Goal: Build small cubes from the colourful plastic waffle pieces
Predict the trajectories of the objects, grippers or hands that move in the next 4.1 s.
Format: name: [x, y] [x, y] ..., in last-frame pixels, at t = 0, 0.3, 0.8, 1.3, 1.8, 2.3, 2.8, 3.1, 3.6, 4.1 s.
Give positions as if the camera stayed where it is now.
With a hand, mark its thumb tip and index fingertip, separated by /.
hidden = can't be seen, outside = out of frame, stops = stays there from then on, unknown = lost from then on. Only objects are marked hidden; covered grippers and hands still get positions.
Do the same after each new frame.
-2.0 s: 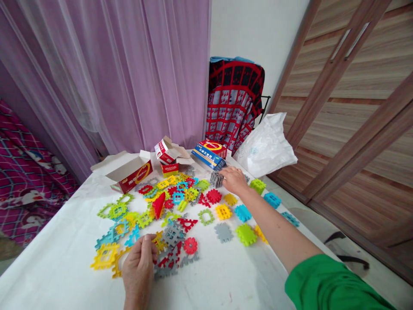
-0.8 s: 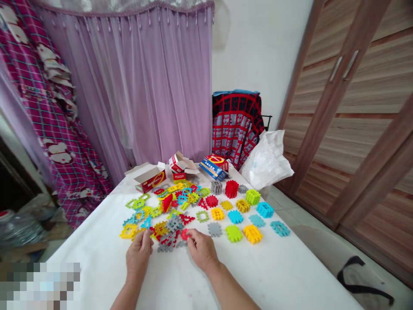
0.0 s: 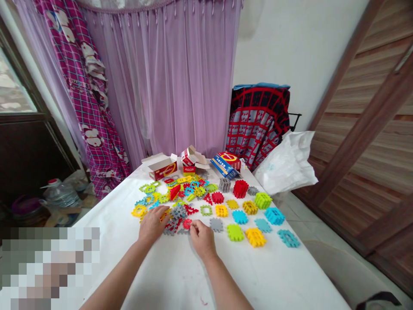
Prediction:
grey window waffle piece: [179, 212] [180, 210] [182, 218] [182, 220] [191, 212] [188, 211] [220, 183] [226, 180] stops
left hand: [168, 215]/[170, 210] [176, 215]/[174, 211] [182, 211]/[182, 213] [183, 208]/[184, 216] [185, 208]/[186, 209] [184, 207]/[185, 208] [161, 196]/[162, 195] [158, 198]/[159, 195] stops
right hand: [193, 227]/[188, 228] [193, 228]/[188, 228] [190, 227]/[190, 207] [188, 230]/[186, 213] [193, 223]/[196, 212] [189, 219]/[192, 208] [219, 189]/[227, 183] [225, 182]/[233, 179] stops

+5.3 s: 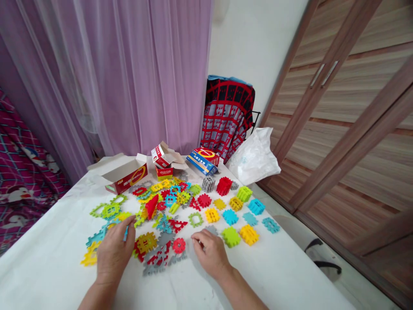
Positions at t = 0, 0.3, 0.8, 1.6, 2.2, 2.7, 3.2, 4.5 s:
dark yellow window waffle piece: [147, 243] [147, 243] [147, 243] [147, 243] [147, 243] [147, 243] [147, 243] [182, 246]
left hand: [132, 225]/[134, 219] [140, 238]/[142, 231] [137, 239]/[138, 232] [136, 239]/[137, 231] [137, 243]/[138, 235] [126, 265]/[131, 256] [123, 267]/[130, 256] [177, 244]/[173, 252]
right hand: [197, 241]/[190, 242] [219, 206]/[210, 203] [216, 190]/[210, 190] [215, 199]/[209, 201] [190, 247]/[182, 246] [190, 247]/[183, 247] [190, 247]/[182, 248] [190, 242]/[189, 236]

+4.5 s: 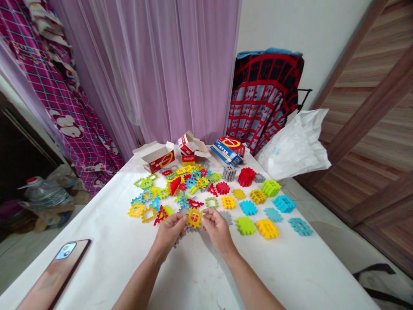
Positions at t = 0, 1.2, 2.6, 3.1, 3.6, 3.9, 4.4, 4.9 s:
dark yellow window waffle piece: [194, 219] [195, 223] [260, 194] stops
left hand: [189, 216]/[187, 222] [194, 218]/[196, 213] [168, 213]/[167, 205] [168, 213]/[167, 205] [167, 213]/[166, 204] [167, 213]/[167, 205] [167, 212]/[167, 205] [158, 206]/[157, 201]
right hand: [201, 217]/[202, 213] [200, 233]/[197, 214] [261, 198]/[266, 194] [261, 199]/[266, 193] [279, 202]/[268, 199] [273, 201]/[265, 202] [271, 200]/[263, 202] [250, 195]/[242, 195]

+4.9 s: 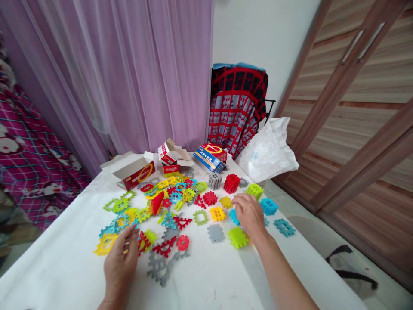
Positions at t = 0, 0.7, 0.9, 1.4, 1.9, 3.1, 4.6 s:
teal window waffle piece: [120, 223] [120, 223] [120, 223] [126, 226] [137, 218] [179, 231] [175, 234]
left hand: [136, 235]/[135, 228] [113, 237]/[117, 228] [106, 233]/[103, 226] [127, 230]/[122, 220] [133, 230]/[133, 215] [177, 237]/[169, 242] [172, 240]/[168, 241]
right hand: [238, 204]/[230, 205] [190, 241]/[180, 238] [190, 238]/[181, 236] [191, 237]/[183, 235] [189, 238]/[181, 236] [188, 242]/[188, 228] [183, 248]/[184, 233]

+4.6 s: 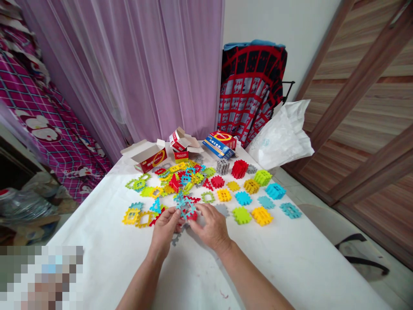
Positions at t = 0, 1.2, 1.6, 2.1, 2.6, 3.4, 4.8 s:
teal window waffle piece: [185, 207] [296, 207] [294, 207] [294, 207] [295, 207] [291, 208] [291, 208]
left hand: [182, 210]/[179, 212] [181, 212]/[178, 210] [179, 212]/[176, 209] [178, 211]/[175, 209] [179, 212]/[175, 208] [174, 210]/[171, 207] [143, 206]/[144, 201]
right hand: [192, 218]/[193, 207] [296, 213]/[301, 209] [295, 215]/[300, 211] [294, 215]/[299, 211] [294, 216]/[299, 211] [314, 215]/[310, 212] [200, 220]/[192, 219]

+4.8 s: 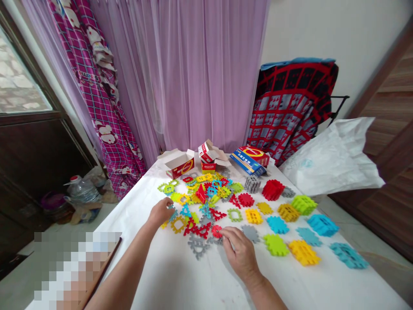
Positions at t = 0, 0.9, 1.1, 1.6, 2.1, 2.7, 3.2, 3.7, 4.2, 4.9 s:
teal solid waffle piece: [170, 205] [221, 232] [219, 234] [211, 235] [306, 222] [313, 233] stops
left hand: [172, 209]/[173, 204] [210, 234]/[209, 228] [211, 228]/[210, 231] [208, 228]/[205, 233] [208, 227]/[209, 230] [212, 232]/[211, 234] [215, 234]/[212, 234] stops
right hand: [227, 237]/[219, 233] [226, 229]/[226, 229] [225, 231]/[225, 231] [215, 249]/[214, 227] [305, 229]/[316, 227] [317, 237]/[331, 242] [350, 257]/[332, 247] [330, 247]/[328, 241] [326, 246]/[323, 240] [325, 247]/[316, 237]

